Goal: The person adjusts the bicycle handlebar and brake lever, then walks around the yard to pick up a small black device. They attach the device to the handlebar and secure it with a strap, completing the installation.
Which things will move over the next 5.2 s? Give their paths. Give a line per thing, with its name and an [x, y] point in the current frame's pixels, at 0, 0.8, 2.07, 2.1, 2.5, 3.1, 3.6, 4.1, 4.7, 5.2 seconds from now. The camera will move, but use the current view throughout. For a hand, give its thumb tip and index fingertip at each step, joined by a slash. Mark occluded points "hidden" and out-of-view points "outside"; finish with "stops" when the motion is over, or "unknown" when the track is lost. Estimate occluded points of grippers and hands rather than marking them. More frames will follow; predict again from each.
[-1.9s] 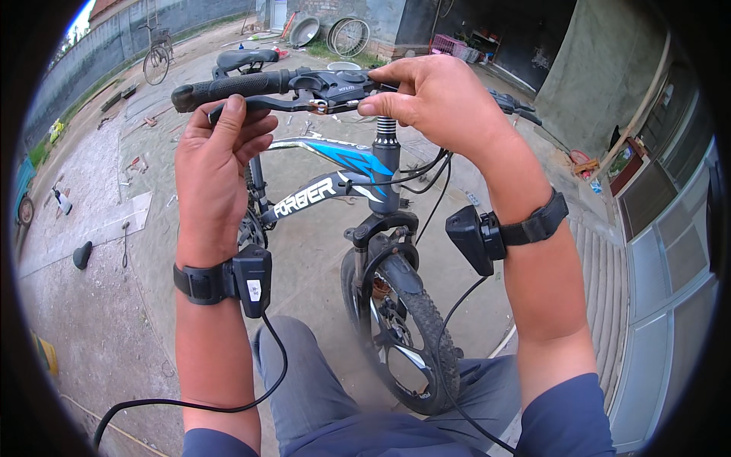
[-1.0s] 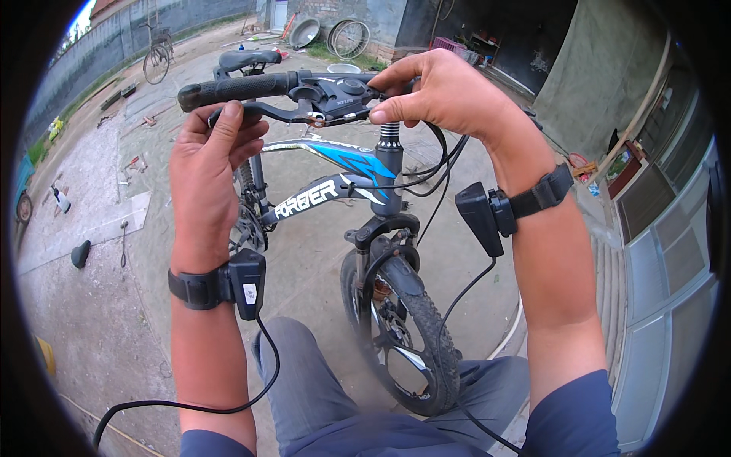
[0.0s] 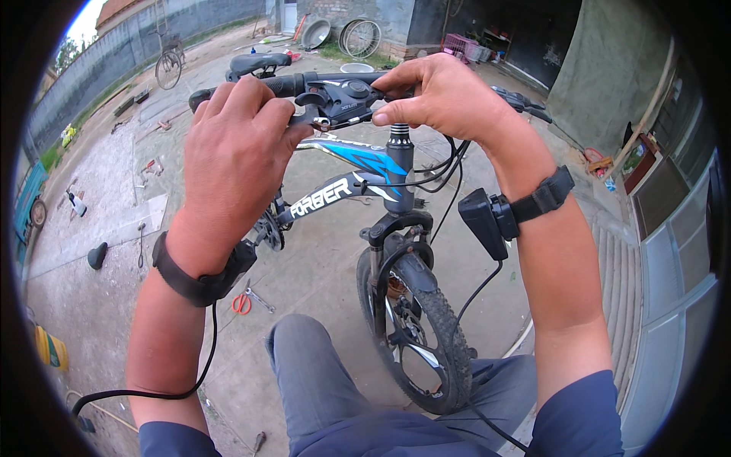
left hand: [298, 132]/[284, 118] [299, 132]/[278, 119] [246, 123]/[261, 73] [247, 122]/[262, 74] [247, 116]/[259, 76] [287, 139]/[294, 75] [302, 135]/[311, 69] [296, 134]/[312, 68] stops
right hand: [373, 122]/[376, 87] [373, 126]/[374, 89] [375, 126]/[375, 91] [375, 126]/[375, 92] [374, 126]/[373, 91] [373, 126]/[371, 93] [375, 130]/[372, 94] [375, 149]/[381, 90] [353, 147]/[377, 95] [354, 144]/[377, 95]

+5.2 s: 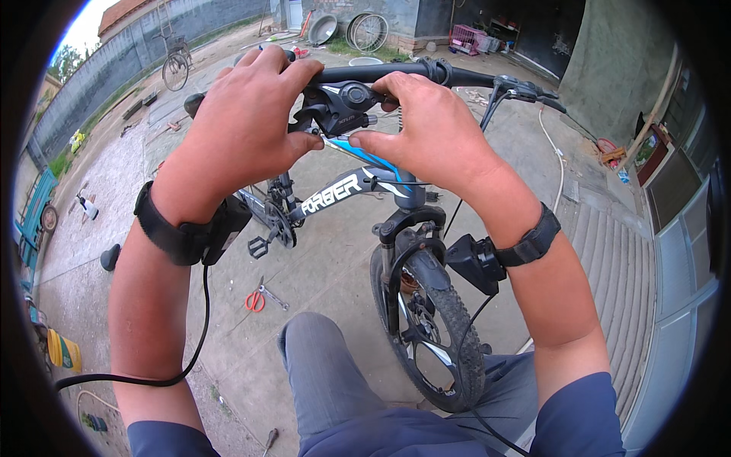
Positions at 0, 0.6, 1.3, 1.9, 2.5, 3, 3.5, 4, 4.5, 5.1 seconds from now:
left hand: [299, 133]/[316, 63] [314, 144]/[311, 65] [312, 145]/[307, 64] [350, 128]/[331, 63] [342, 127]/[329, 65] [339, 128]/[329, 66] [332, 127]/[327, 65] stops
right hand: [360, 139]/[383, 88] [394, 129]/[396, 99] [412, 120]/[414, 121] [411, 122]/[407, 118] [383, 129]/[397, 123] [390, 126]/[400, 119] [401, 124]/[411, 122] [395, 123]/[409, 123] [393, 123]/[405, 118] [387, 129]/[403, 121]

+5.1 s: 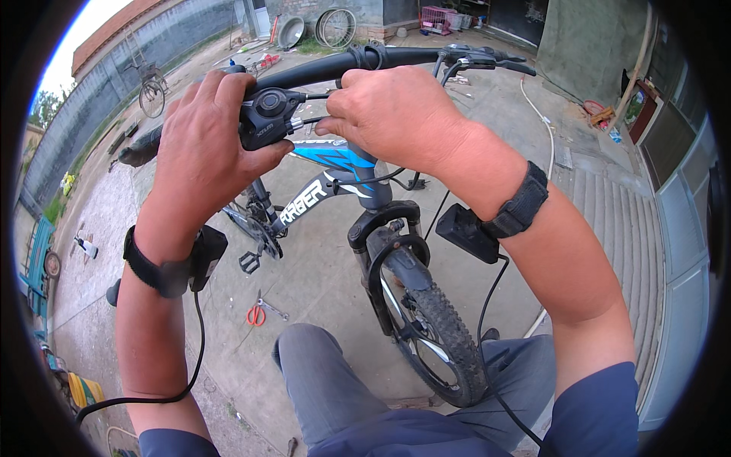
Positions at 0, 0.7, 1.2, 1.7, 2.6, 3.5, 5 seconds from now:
black and blue mountain bike: [355, 168] [354, 168] [348, 170] [339, 170] [343, 167] [345, 173] [353, 171]
left hand: [269, 143]/[247, 83] [269, 149]/[248, 78] [233, 151]/[230, 75] [226, 146]/[219, 84] [227, 235]/[185, 186] [314, 342]/[302, 322] [310, 346]/[300, 327]
right hand: [326, 132]/[346, 118] [437, 136]/[428, 111] [462, 331]/[450, 316] [444, 368]/[431, 336] [442, 362]/[441, 332] [504, 142]/[509, 106] [462, 75]/[469, 61]

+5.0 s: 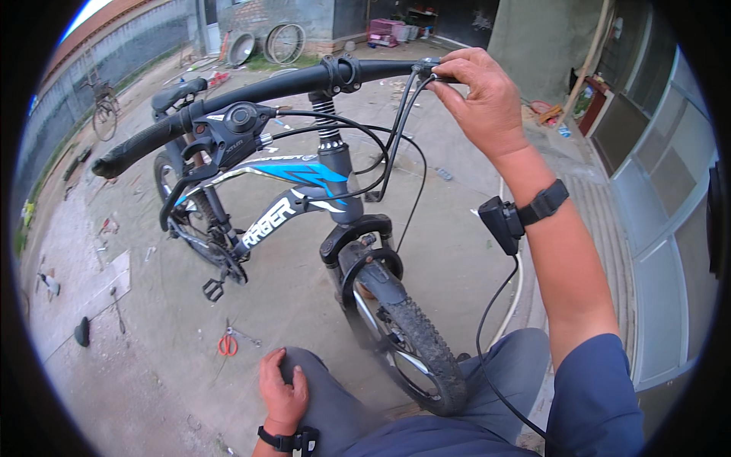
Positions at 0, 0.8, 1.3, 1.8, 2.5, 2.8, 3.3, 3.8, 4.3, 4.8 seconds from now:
left hand: [295, 370]/[282, 352] [301, 367]/[290, 348] [303, 367]/[295, 351] [307, 395]/[295, 382] [395, 388]/[381, 369] [403, 375]/[390, 353] [373, 379]/[360, 357] [267, 308]/[254, 305] [277, 341]/[265, 337] [321, 379]/[311, 375]
right hand: [433, 86]/[440, 73] [437, 87]/[440, 73] [435, 99]/[440, 76] [479, 118]/[472, 89] [586, 328]/[584, 313] [558, 408]/[555, 400] [550, 400]/[544, 401] [531, 370]/[524, 371] [459, 329]/[453, 330] [420, 319]/[412, 317]

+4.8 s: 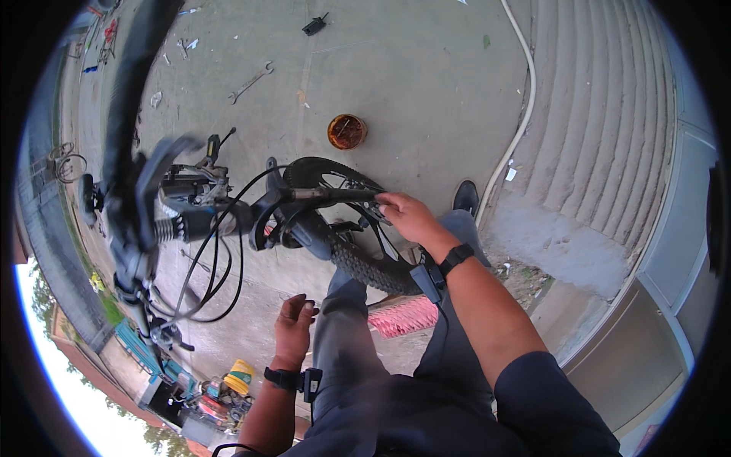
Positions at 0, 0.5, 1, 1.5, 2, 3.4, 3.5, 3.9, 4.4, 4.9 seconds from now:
black and blue mountain bike: [211, 217] [225, 213] [232, 209] [237, 204] [240, 204] [247, 197] [247, 197] [243, 202] [220, 219] [211, 227]
left hand: [308, 306]/[305, 296] [343, 269]/[333, 263] [347, 279]/[332, 270] [351, 282]/[332, 275] [353, 287]/[333, 279] [354, 284]/[334, 275] [354, 284]/[334, 275] [354, 289]/[336, 276] [352, 284]/[349, 291] [360, 263]/[348, 256]
right hand: [381, 209]/[378, 199] [344, 196]/[336, 194] [330, 201]/[321, 203] [325, 202]/[319, 206] [349, 178]/[342, 179] [348, 190]/[338, 190] [348, 190]/[338, 190] [337, 198]/[326, 197] [326, 199]/[320, 202] [267, 198]/[257, 191]

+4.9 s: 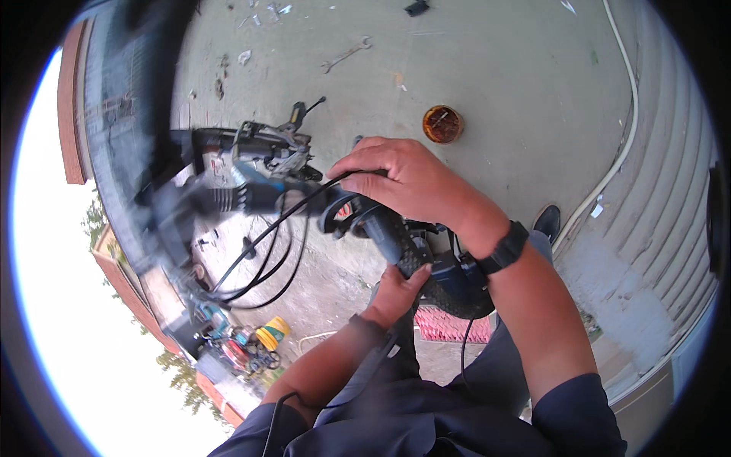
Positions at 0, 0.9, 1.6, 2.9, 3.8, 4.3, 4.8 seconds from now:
black and blue mountain bike: [280, 197] [268, 209] [267, 212] [277, 196] [292, 184] [303, 179] [302, 179]
left hand: [428, 269]/[417, 257] [248, 295]/[251, 279] [240, 288]/[239, 279] [234, 287]/[193, 264] [233, 281]/[188, 260] [217, 272]/[187, 255] [218, 277]/[192, 257]
right hand: [346, 187]/[336, 176] [331, 218]/[325, 205] [326, 197]/[322, 183] [488, 181]/[485, 151] [522, 212]/[519, 191] [553, 242]/[552, 227] [550, 237]/[548, 224]

